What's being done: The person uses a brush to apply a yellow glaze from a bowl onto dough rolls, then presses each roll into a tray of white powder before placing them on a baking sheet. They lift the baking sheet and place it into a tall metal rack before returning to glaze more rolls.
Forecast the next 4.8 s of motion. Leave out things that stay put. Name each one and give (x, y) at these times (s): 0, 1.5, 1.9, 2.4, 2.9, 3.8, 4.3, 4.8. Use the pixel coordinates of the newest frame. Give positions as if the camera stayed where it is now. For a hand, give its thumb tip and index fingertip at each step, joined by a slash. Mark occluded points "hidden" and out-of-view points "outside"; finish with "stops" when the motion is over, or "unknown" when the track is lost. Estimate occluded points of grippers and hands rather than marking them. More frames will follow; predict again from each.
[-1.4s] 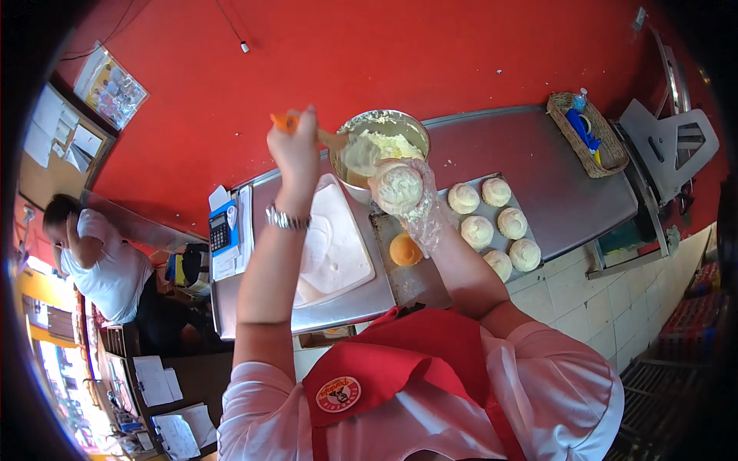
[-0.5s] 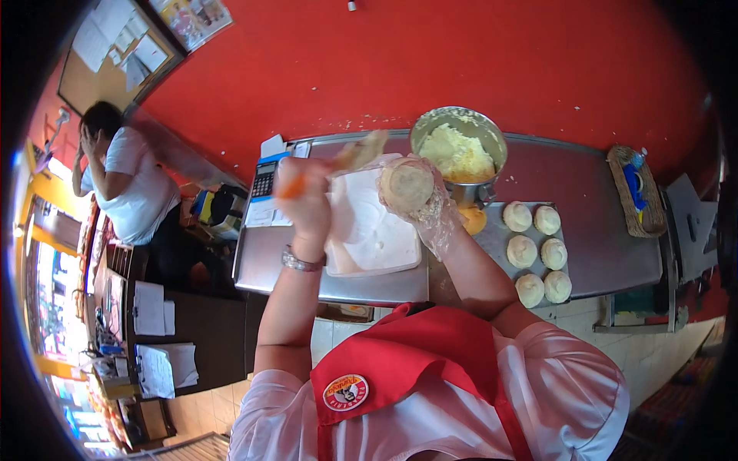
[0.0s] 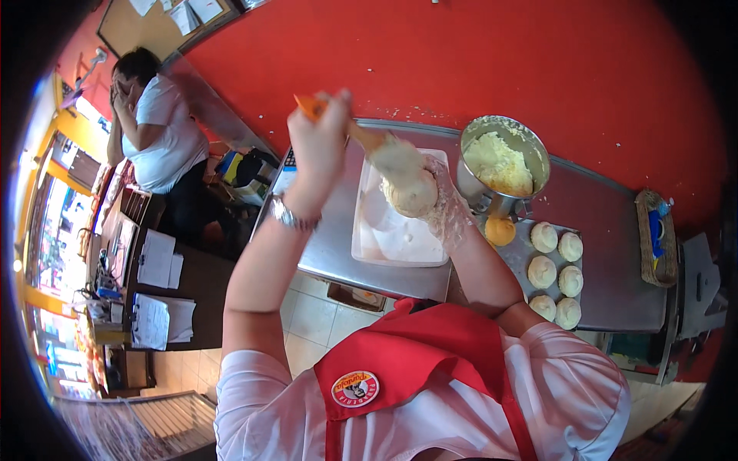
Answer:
spatula with orange-tipped wooden handle: (362, 136) (304, 173) (284, 187) (232, 270) (240, 267) (295, 220) (452, 152) (488, 150)
round bread roll: (413, 192) (389, 189) (383, 189) (381, 212) (394, 212) (468, 298) stops
round bread roll: (481, 252) (481, 252) (481, 252) (481, 252) (481, 252) (481, 252) (481, 254) (568, 250)
left hand: (356, 112)/(350, 122) (271, 157)/(279, 170) (255, 175)/(260, 184) (202, 266)/(211, 270) (208, 261)/(215, 264) (253, 201)/(265, 208) (450, 145)/(446, 143) (487, 156)/(486, 152)
right hand: (417, 156)/(396, 159) (365, 197)/(364, 180) (391, 165)/(382, 170) (379, 212)/(384, 210) (397, 205)/(398, 209) (479, 283)/(479, 283) (475, 253)/(488, 246) (587, 255)/(563, 234)

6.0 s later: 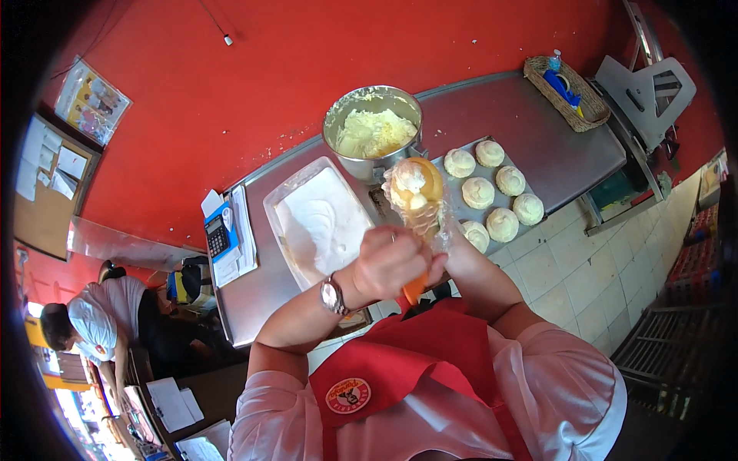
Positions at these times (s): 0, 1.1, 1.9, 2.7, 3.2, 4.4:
spatula with orange-tipped wooden handle: (420, 230) (355, 166) (409, 208) (351, 182) (330, 160) (290, 146)
round bread roll: (414, 186) (413, 168) (395, 156) (374, 151) (365, 155) (371, 162)
left hand: (429, 233)/(412, 244) (334, 149)/(333, 163) (393, 197)/(388, 206) (341, 178)/(344, 189) (282, 143)/(293, 160) (278, 130)/(279, 144)
right hand: (432, 170)/(407, 169) (432, 142)/(401, 138) (428, 139)/(388, 136) (399, 130)/(368, 124) (385, 134)/(357, 133) (385, 133)/(357, 131)

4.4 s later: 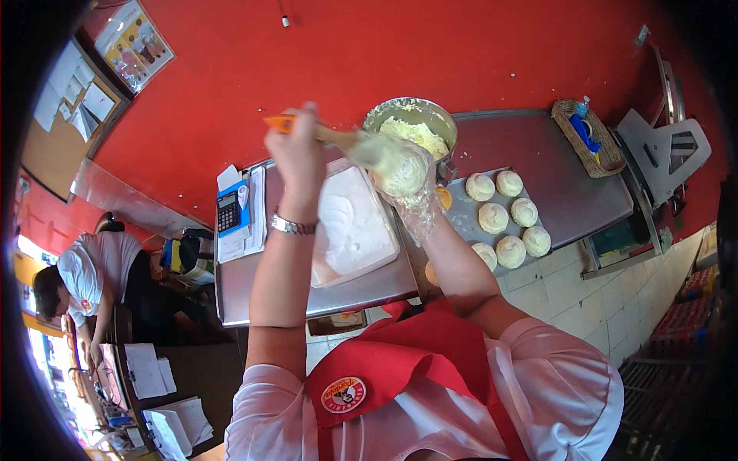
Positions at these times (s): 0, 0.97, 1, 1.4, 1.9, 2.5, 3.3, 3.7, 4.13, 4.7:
spatula with orange-tipped wooden handle: (337, 138) (413, 132) (408, 125) (406, 115) (374, 123) (348, 205) (223, 207) (231, 234) (218, 330) (218, 339)
round bread roll: (402, 169) (439, 188) (440, 188) (451, 181) (444, 182) (376, 190) (263, 222) (274, 211) (302, 235) (287, 241)
left hand: (328, 120)/(326, 134) (431, 109)/(419, 118) (426, 98)/(416, 109) (420, 99)/(406, 110) (374, 101)/(375, 111) (343, 198)/(335, 211) (201, 196)/(208, 206) (200, 232)/(209, 241) (191, 329)/(200, 334) (190, 341)/(201, 344)
right hand: (419, 145)/(393, 138) (427, 164)/(406, 159) (427, 163)/(405, 158) (435, 163)/(417, 159) (433, 156)/(407, 155) (393, 166)/(367, 168) (291, 203)/(288, 189) (314, 182)/(304, 185) (332, 232)/(319, 220) (327, 242)/(327, 237)

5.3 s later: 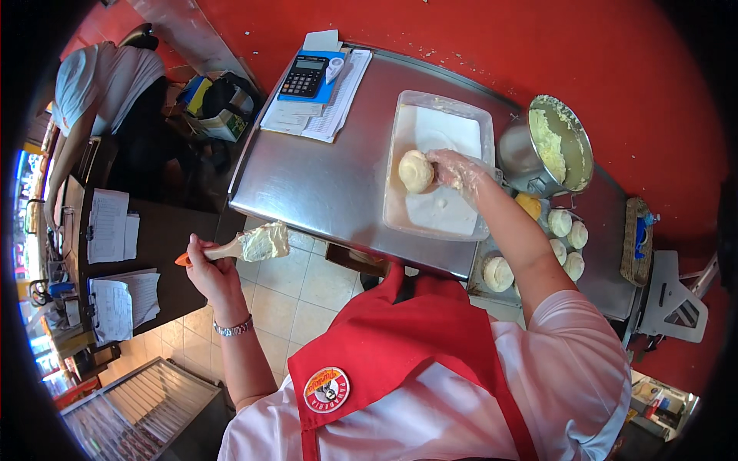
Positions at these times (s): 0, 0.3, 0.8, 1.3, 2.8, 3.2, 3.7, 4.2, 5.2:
spatula with orange-tipped wooden handle: (233, 248) (234, 239) (282, 189) (356, 174) (594, 254) (585, 188) (543, 187) (507, 227) (455, 150)
round bread roll: (416, 171) (414, 166) (525, 237) (510, 240) stops
round bread roll: (528, 206) (528, 206) (528, 206) (528, 206) (585, 207) (541, 189) (511, 155) (459, 121) (442, 149)
left hand: (188, 238)/(204, 248) (187, 227)/(203, 239) (234, 163)/(249, 181) (310, 132)/(326, 154) (590, 274)/(588, 278) (600, 168)/(583, 174) (550, 174)/(533, 185) (493, 237)/(485, 242) (451, 118)/(441, 123)
right hand: (428, 153)/(421, 156) (429, 151)/(420, 152) (534, 225)/(527, 221) (523, 207)/(522, 211) (603, 204)/(592, 188) (568, 180)/(549, 163) (535, 145)/(518, 130) (486, 111)/(458, 98) (432, 110)/(406, 110)

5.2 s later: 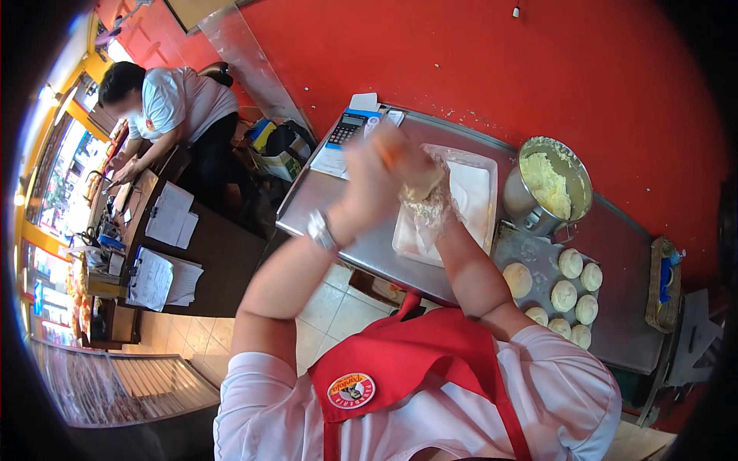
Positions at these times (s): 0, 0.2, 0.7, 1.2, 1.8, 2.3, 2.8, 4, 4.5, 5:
spatula with orange-tipped wooden handle: (406, 165) (374, 127) (374, 144) (389, 175) (403, 221) (418, 228) (361, 157) (245, 274) (251, 259) (278, 227)
round bread roll: (424, 179) (411, 176) (415, 178) (417, 171) (399, 168) (403, 178) (414, 187) (437, 209) (427, 204) (524, 264)
left hand: (401, 144)/(394, 148) (386, 114)/(381, 121) (372, 126)/(371, 137) (384, 161)/(377, 170) (404, 217)/(393, 226) (415, 223)/(413, 232) (336, 128)/(335, 138) (211, 265)/(220, 272) (216, 246)/(227, 255) (243, 210)/(252, 217)
right hand: (415, 149)/(397, 150) (430, 151)/(411, 150) (428, 153)/(406, 154) (439, 151)/(415, 152) (405, 152)/(388, 153) (418, 155)/(392, 159) (407, 173)/(396, 178) (438, 200)/(434, 202) (439, 191)/(431, 192) (540, 253)/(531, 251)

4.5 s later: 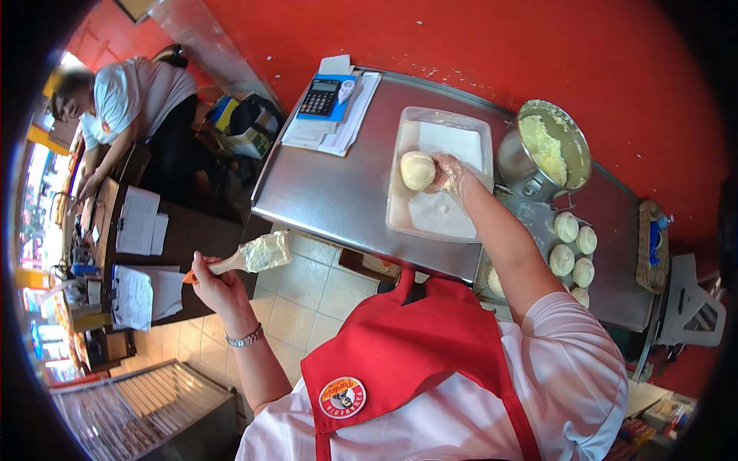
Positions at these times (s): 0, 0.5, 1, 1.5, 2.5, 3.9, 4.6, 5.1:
spatula with orange-tipped wooden handle: (235, 262) (261, 220) (294, 201) (316, 195) (255, 257) (258, 237) (313, 215) (559, 134)
round bread roll: (417, 171) (526, 231) (556, 232) (552, 235) (429, 179) (539, 234) (539, 224) (539, 224)
left hand: (193, 255)/(207, 263) (217, 208)/(229, 214) (245, 182)/(259, 190) (268, 175)/(281, 181) (204, 254)/(216, 257) (206, 232)/(217, 233) (261, 196)/(274, 200) (562, 121)/(550, 118)
right hand: (430, 157)/(422, 158) (539, 219)/(530, 217) (565, 229)/(562, 226) (559, 230)/(558, 229) (443, 179)/(436, 178) (554, 229)/(547, 224) (558, 242)/(551, 238) (589, 310)/(583, 306)

